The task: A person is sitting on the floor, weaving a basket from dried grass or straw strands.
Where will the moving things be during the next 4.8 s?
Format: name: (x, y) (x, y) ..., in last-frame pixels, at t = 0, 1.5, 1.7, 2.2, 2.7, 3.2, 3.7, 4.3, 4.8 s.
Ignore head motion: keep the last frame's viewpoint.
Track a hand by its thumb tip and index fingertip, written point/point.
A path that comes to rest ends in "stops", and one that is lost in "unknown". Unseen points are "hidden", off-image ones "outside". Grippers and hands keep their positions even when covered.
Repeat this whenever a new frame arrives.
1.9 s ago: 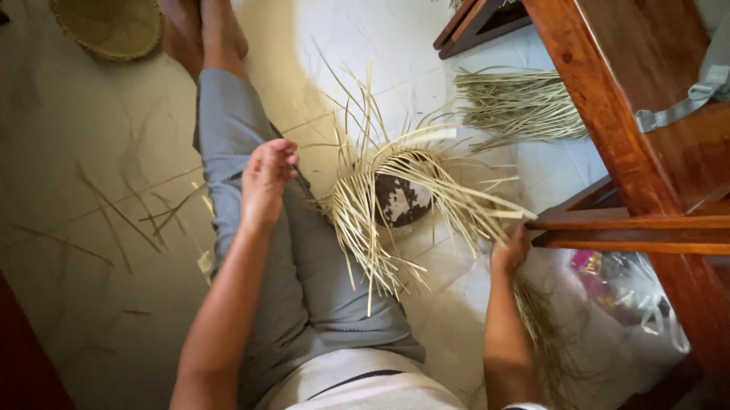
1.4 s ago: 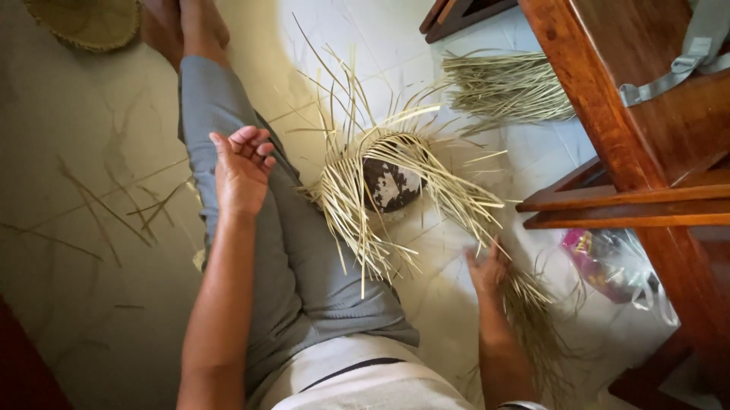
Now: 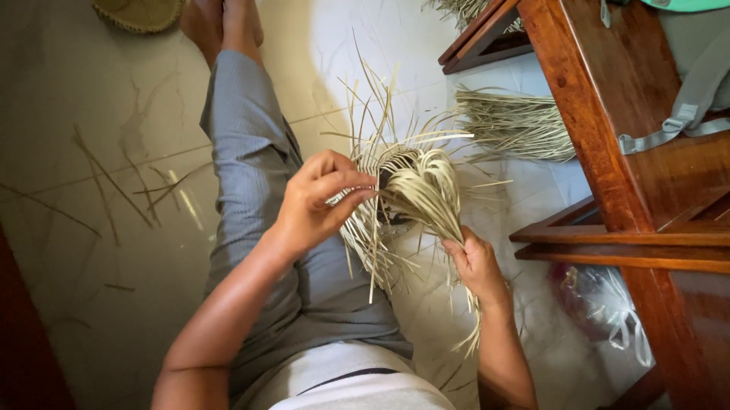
bundle of dried straw: (447, 225) (462, 224) (486, 232) (485, 252) (483, 294) stops
single straw strand: hidden hidden (328, 169) (346, 179) (365, 190) (462, 219) (584, 241) (513, 280) (520, 276)
left hand: (373, 194)/(375, 184) (342, 189)/(345, 193) (215, 146)/(233, 143) (304, 257)/(315, 251) (320, 210)/(324, 201) (211, 162)/(211, 156) (299, 186)/(294, 187) (344, 195)/(339, 196) (256, 128)/(256, 126)
right hand: (444, 241)/(447, 240) (475, 247)/(476, 226) (495, 248)/(505, 237) (446, 257)/(434, 238) (438, 256)/(437, 255) outside/(706, 303) (493, 223)/(500, 204) (359, 208)/(364, 211) (412, 197)/(407, 202)

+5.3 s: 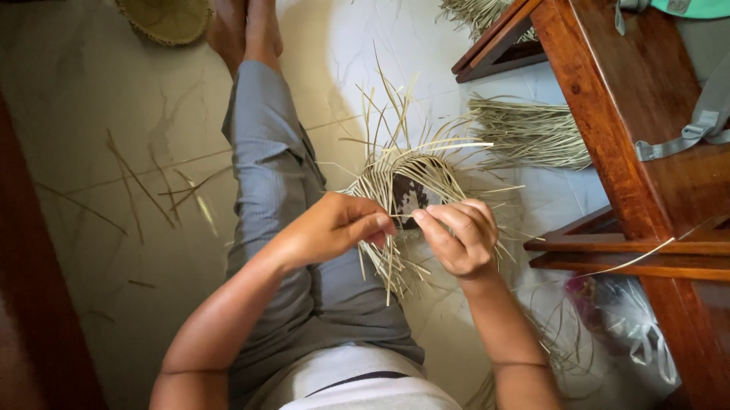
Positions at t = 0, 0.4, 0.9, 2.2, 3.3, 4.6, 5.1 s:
single straw strand: (547, 281) (528, 291) (532, 277) (539, 280) hidden (355, 211) (370, 222)
left hand: (384, 222)/(389, 239) (370, 213)/(376, 202) (386, 200)/(382, 202) (387, 211)/(382, 212) unknown
right hand: (417, 209)/(415, 212) (406, 202)/(406, 203) (383, 208)/(393, 211) (391, 212)/(392, 210) (575, 304)/(578, 308) (368, 211)/(365, 215) (378, 223)/(379, 220)

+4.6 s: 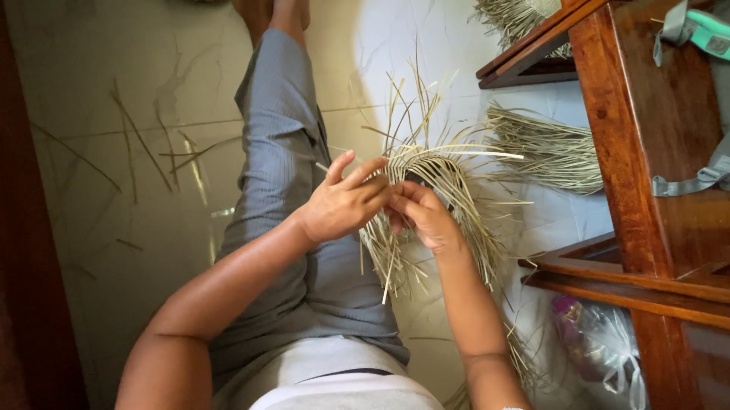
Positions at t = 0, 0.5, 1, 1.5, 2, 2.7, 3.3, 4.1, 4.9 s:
single straw strand: (382, 196) (392, 209) (388, 183) (392, 188) (372, 183) (372, 174) hidden hidden hidden
partly woven straw basket: (413, 180) (413, 180) (413, 180) (413, 180) (413, 180) (403, 184) (398, 186) (388, 181) (383, 190)
left hand: (387, 192)/(390, 190) (287, 118)/(290, 124) (381, 183)/(379, 183) (295, 125)/(297, 127) (357, 194)/(362, 187) (360, 174)/(366, 171) (366, 168)/(367, 167) (362, 166)/(362, 163) (368, 163)/(370, 166)
right hand: (393, 198)/(389, 201) (400, 211)/(401, 208) (388, 189)/(391, 185) (394, 189)/(395, 186) (383, 182)/(387, 181) (383, 180)/(386, 179) (447, 177)/(450, 179) (375, 158)/(377, 152) (375, 172)/(375, 172)

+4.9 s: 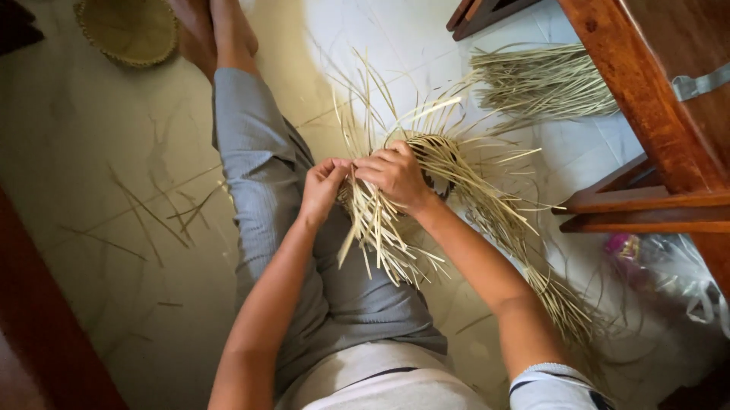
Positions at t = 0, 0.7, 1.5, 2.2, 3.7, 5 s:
left hand: (347, 168)/(351, 169) (353, 172)/(354, 176) (357, 175)/(356, 173) (364, 174)/(363, 175) (367, 171)/(366, 171) (370, 170)/(369, 168)
right hand: (356, 175)/(357, 174) (357, 165)/(360, 164) (360, 167)/(366, 158) (360, 165)/(372, 157) (375, 169)/(377, 166) (383, 155)/(379, 153)

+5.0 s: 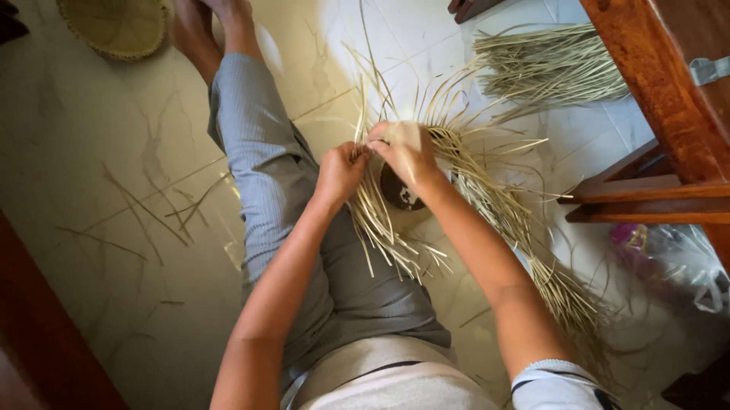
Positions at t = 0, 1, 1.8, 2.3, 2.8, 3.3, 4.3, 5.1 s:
left hand: (367, 159)/(366, 157) (374, 156)/(371, 155) (378, 153)/(373, 156) (378, 155)/(375, 157) (376, 156)/(375, 155) (377, 154)/(375, 154) (380, 156)/(377, 154) (383, 156)/(377, 154)
right hand: (379, 143)/(375, 141) (381, 150)/(382, 141) (386, 151)/(392, 153) (394, 169)/(388, 168) (384, 151)/(388, 151) (499, 126)/(508, 122) (382, 143)/(387, 136) (390, 133)/(397, 130)

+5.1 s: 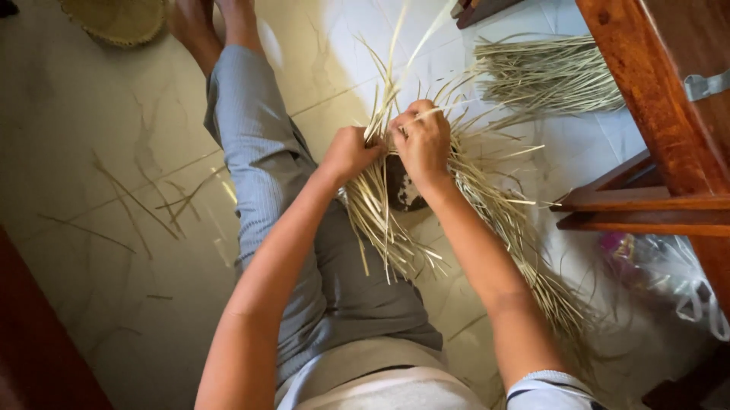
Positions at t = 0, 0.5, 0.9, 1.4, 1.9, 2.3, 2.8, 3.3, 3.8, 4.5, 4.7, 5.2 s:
partly woven straw basket: (404, 163) (404, 160) (401, 158) (405, 157) (403, 158) (405, 158) (403, 159) (398, 157) (384, 167) stops
left hand: (382, 152)/(375, 149) (387, 148)/(382, 144) (384, 151)/(379, 129) (383, 143)/(378, 137) (387, 148)/(378, 126) (385, 150)/(373, 118) (384, 149)/(374, 118) (382, 145)/(373, 119) (343, 124)/(321, 119) (315, 164)/(310, 163) (291, 167)/(292, 162) (332, 181)/(335, 174)
right hand: (391, 128)/(398, 126) (401, 153)/(408, 157) (400, 160)/(406, 160) (394, 171)/(396, 173) (416, 188)/(413, 180) (456, 242)/(455, 248) (444, 248)/(443, 259) (450, 171)/(449, 164) (397, 153)/(384, 146) (368, 168)/(382, 150) (362, 166)/(377, 152) (357, 165)/(369, 155)

